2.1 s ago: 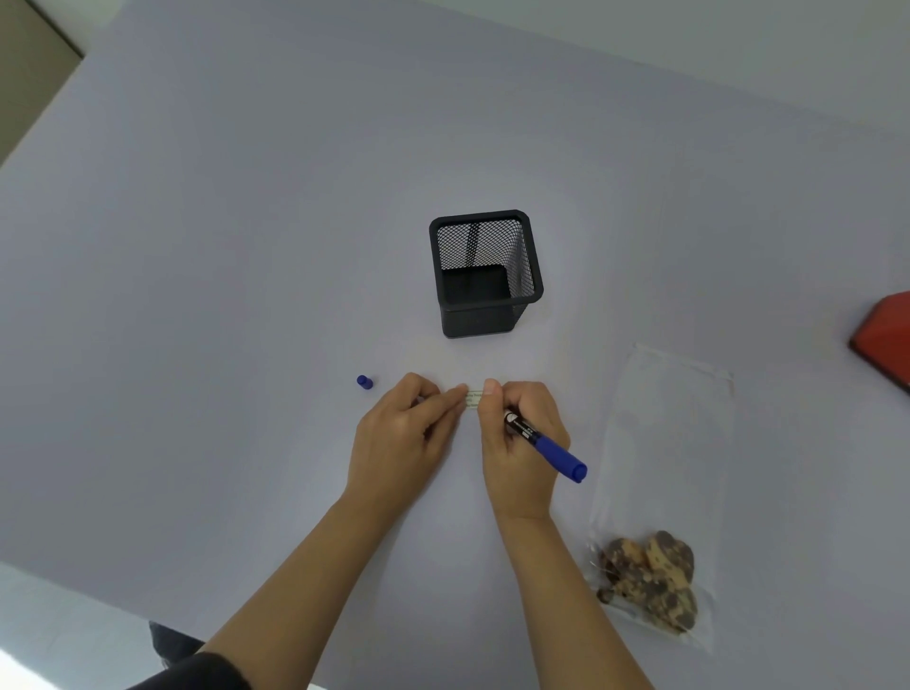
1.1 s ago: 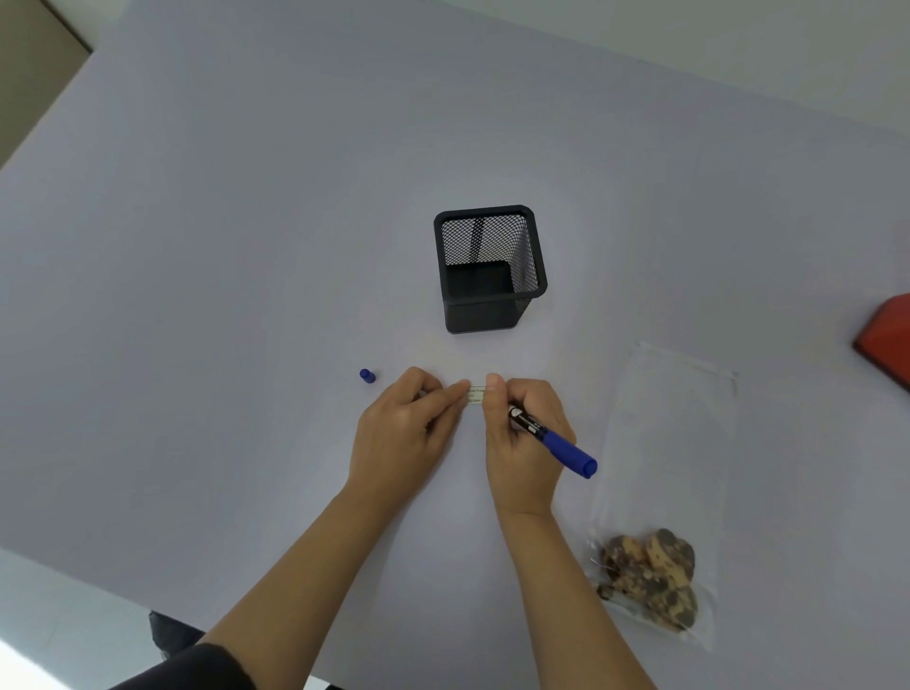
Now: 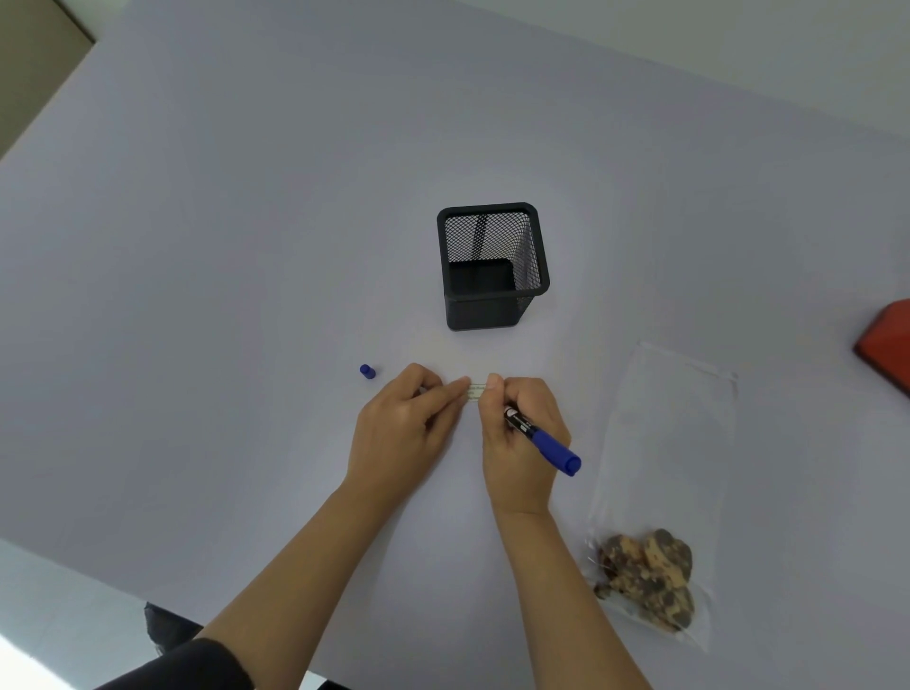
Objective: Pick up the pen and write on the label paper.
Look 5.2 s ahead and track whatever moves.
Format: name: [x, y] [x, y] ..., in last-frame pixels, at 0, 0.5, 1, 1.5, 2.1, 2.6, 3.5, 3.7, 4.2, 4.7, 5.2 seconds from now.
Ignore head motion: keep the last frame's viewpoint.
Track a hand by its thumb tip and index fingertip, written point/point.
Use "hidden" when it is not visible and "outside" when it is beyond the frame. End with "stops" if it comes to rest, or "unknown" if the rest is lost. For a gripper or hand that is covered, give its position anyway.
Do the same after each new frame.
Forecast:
blue marker pen: [533, 432] [534, 434] [537, 432] [535, 435] [531, 434] [532, 437] [534, 432] [536, 430] [614, 408] [717, 412] [733, 406]
small blue pen cap: [367, 371] [367, 371] [367, 371] [367, 371] [367, 371] [367, 371] [367, 371] [367, 371] [367, 371] [367, 371] [418, 357]
left hand: [458, 392]/[462, 377] [458, 393]/[461, 377] [458, 391]/[462, 378] [457, 390]/[460, 378] [457, 390]/[461, 377] [456, 392]/[461, 377] [458, 391]/[462, 378] [457, 391]/[461, 377] [460, 392]/[457, 385] [450, 386]/[450, 387] [373, 379]/[378, 373]
right hand: [498, 380]/[495, 412] [499, 378]/[496, 408] [504, 379]/[498, 410] [499, 377]/[498, 410] [498, 377]/[497, 410] [500, 377]/[495, 409] [500, 374]/[500, 410] [501, 375]/[499, 407] [572, 360]/[550, 383] [659, 350]/[618, 378] [677, 348]/[669, 372]

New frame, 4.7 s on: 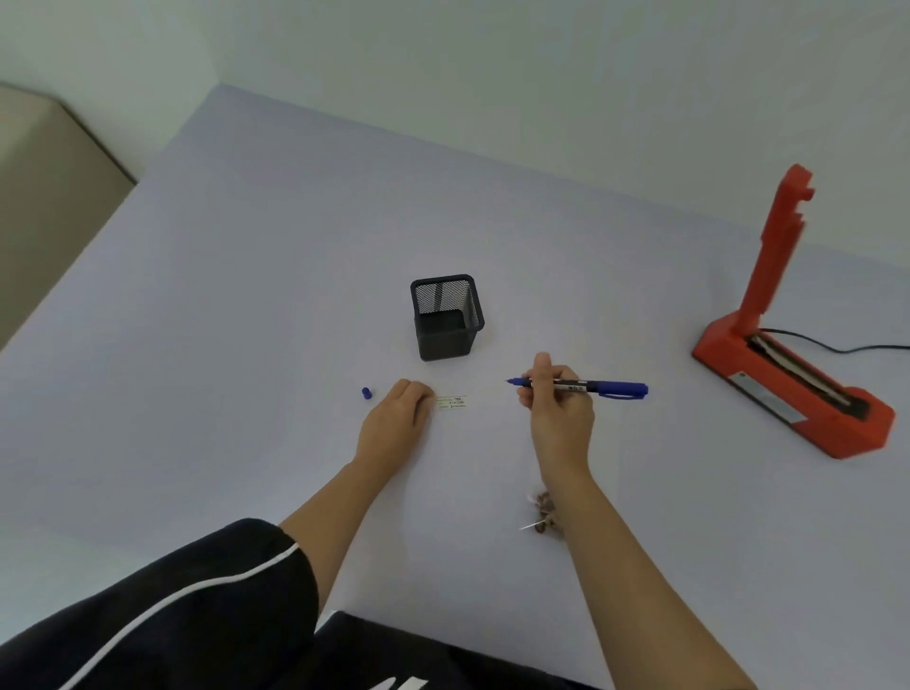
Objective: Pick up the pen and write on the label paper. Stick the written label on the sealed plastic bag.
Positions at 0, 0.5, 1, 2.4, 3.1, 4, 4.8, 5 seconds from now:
blue marker pen: [579, 387] [578, 379] [583, 335] [500, 268] [454, 302] stops
small blue pen cap: [367, 393] [407, 372] [476, 338] [444, 292] hidden hidden hidden hidden
small written label: [451, 403] [451, 403] [451, 403] [451, 403] [451, 403] [465, 377] [508, 382] [511, 383]
left hand: [426, 397]/[426, 399] [372, 396]/[374, 393] [461, 337]/[468, 327] [413, 284]/[424, 283] [398, 294]/[389, 274] [455, 378]/[455, 378] [481, 394]/[484, 366] [477, 398]/[481, 368]
right hand: [545, 355]/[525, 374] [549, 352]/[545, 364] [558, 311]/[560, 331] [550, 236]/[543, 244] [483, 271]/[493, 252] [476, 373]/[471, 369] [531, 383]/[523, 368] [535, 386]/[526, 370]

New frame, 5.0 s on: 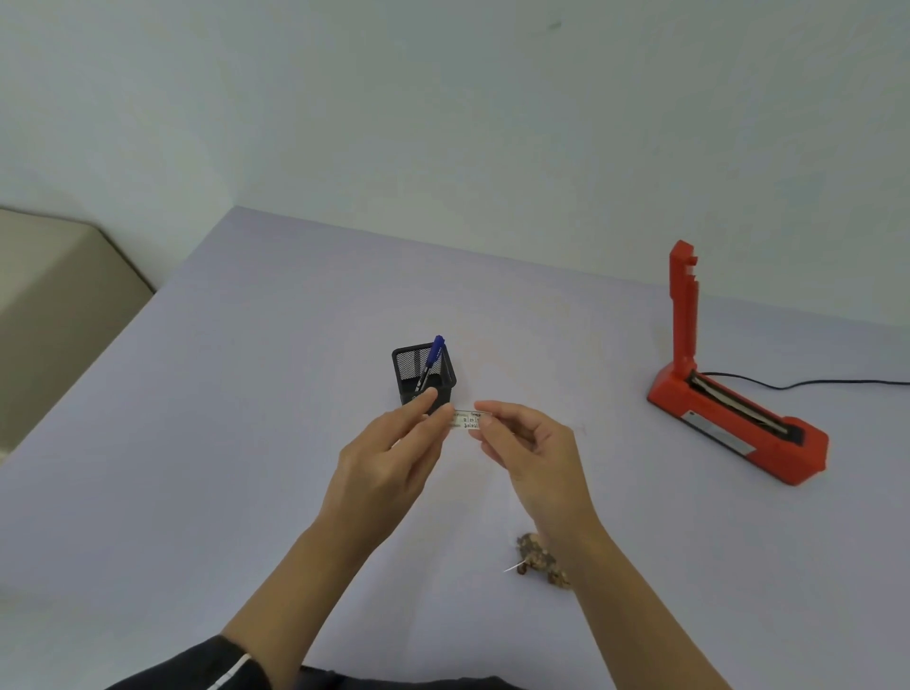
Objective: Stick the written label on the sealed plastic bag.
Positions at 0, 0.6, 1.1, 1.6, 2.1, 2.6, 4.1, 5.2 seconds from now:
small written label: [465, 418] [475, 428] [477, 437] [478, 444] [470, 441] [401, 435] [558, 468] [560, 468]
white label backing paper: hidden hidden hidden hidden [486, 450] [437, 452] stops
left hand: [437, 430]/[440, 407] [457, 428]/[462, 422] [451, 430]/[460, 437] [455, 432]/[466, 441] [446, 426]/[458, 436] [377, 435]/[385, 439] [544, 455]/[545, 461] [555, 484]/[540, 463]
right hand: [482, 418]/[473, 404] [495, 426]/[483, 412] [498, 433]/[489, 416] [497, 441]/[484, 430] [480, 462]/[480, 439] [444, 453]/[439, 441] [571, 468]/[579, 447] [565, 467]/[577, 445]

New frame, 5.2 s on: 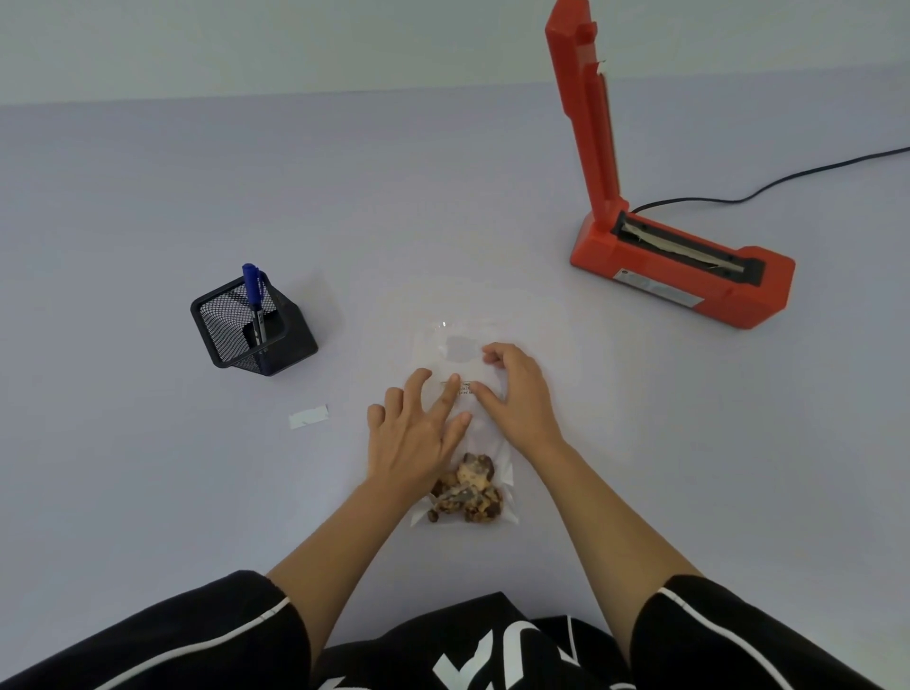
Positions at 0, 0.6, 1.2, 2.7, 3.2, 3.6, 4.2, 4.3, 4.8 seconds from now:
small written label: [464, 387] [456, 383] [456, 383] [456, 383] [458, 378] [423, 207] [429, 141] stops
clear sealed bag of dried food: [471, 431] [471, 431] [471, 431] [471, 431] [462, 414] [434, 256] [432, 188] stops
left hand: [456, 413]/[443, 384] [438, 403]/[428, 370] [442, 421]/[432, 380] [430, 414]/[416, 369] [445, 467]/[405, 426] [412, 284]/[362, 255] [402, 202]/[380, 190] [401, 199]/[377, 185] [313, 286]/[216, 230]
right hand: [471, 384]/[482, 352] [499, 364]/[499, 344] [471, 420]/[472, 369] [491, 408]/[495, 364] [462, 502]/[503, 441] [436, 319]/[480, 265] [428, 225]/[471, 187] [429, 222]/[472, 185] [394, 300]/[401, 266]

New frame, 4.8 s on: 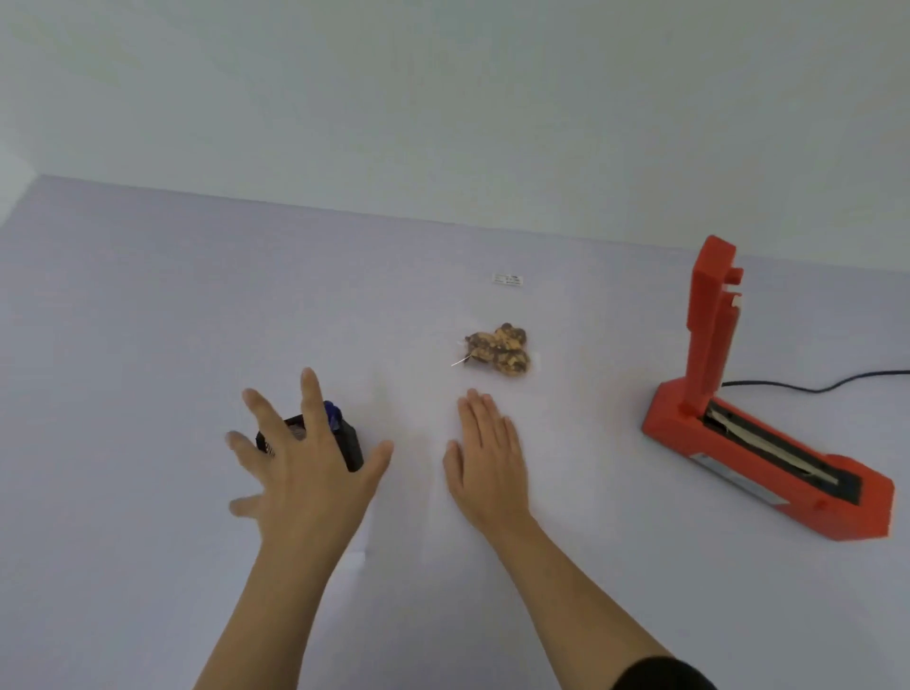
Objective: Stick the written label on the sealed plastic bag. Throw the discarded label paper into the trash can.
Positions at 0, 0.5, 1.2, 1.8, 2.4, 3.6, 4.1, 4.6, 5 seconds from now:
blue marker pen: [331, 415] [404, 261] [433, 203] stops
white label backing paper: [354, 561] [354, 561] [354, 561] [344, 554] [223, 687] outside outside hidden hidden
black mesh pen holder: [324, 441] [398, 282] [424, 216] stops
left hand: [385, 435]/[302, 367] [430, 298]/[391, 232] [479, 231]/[420, 178] [347, 565]/[340, 541] [226, 688]/outside outside outside outside outside
right hand: [454, 443]/[463, 403] [443, 450]/[463, 400] [446, 444]/[466, 394] [445, 446]/[465, 396] [343, 555]/[355, 491] outside outside outside outside

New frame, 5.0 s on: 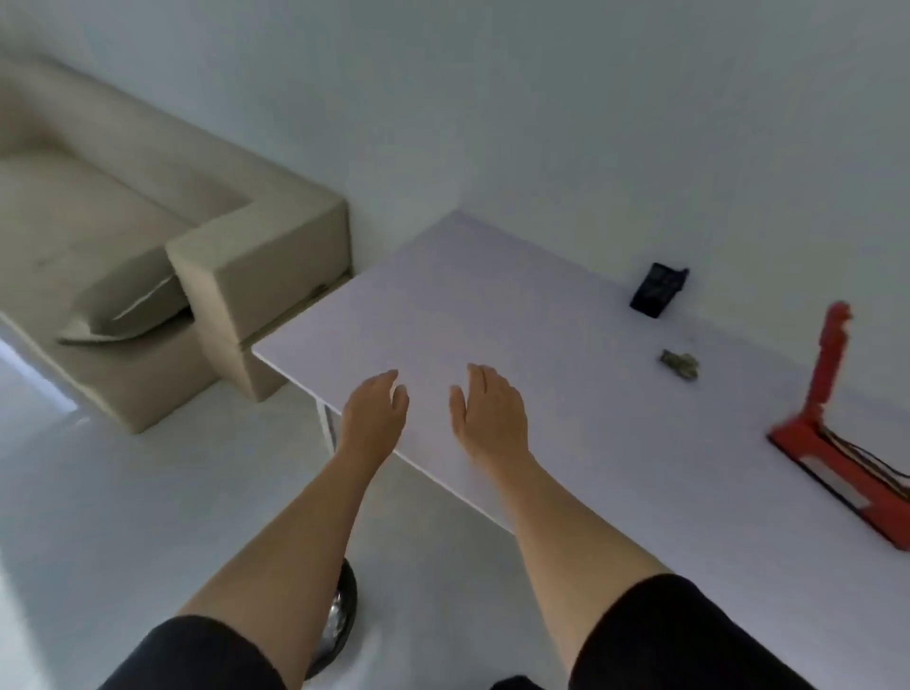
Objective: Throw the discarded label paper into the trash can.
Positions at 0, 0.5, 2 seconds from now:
red heat sealer: [842, 472] [842, 472] [862, 412]
left hand: [399, 383]/[391, 368] [759, 374]/[741, 368] [852, 361]/[822, 365]
right hand: [457, 383]/[472, 365] [831, 427]/[862, 424] [908, 440]/outside

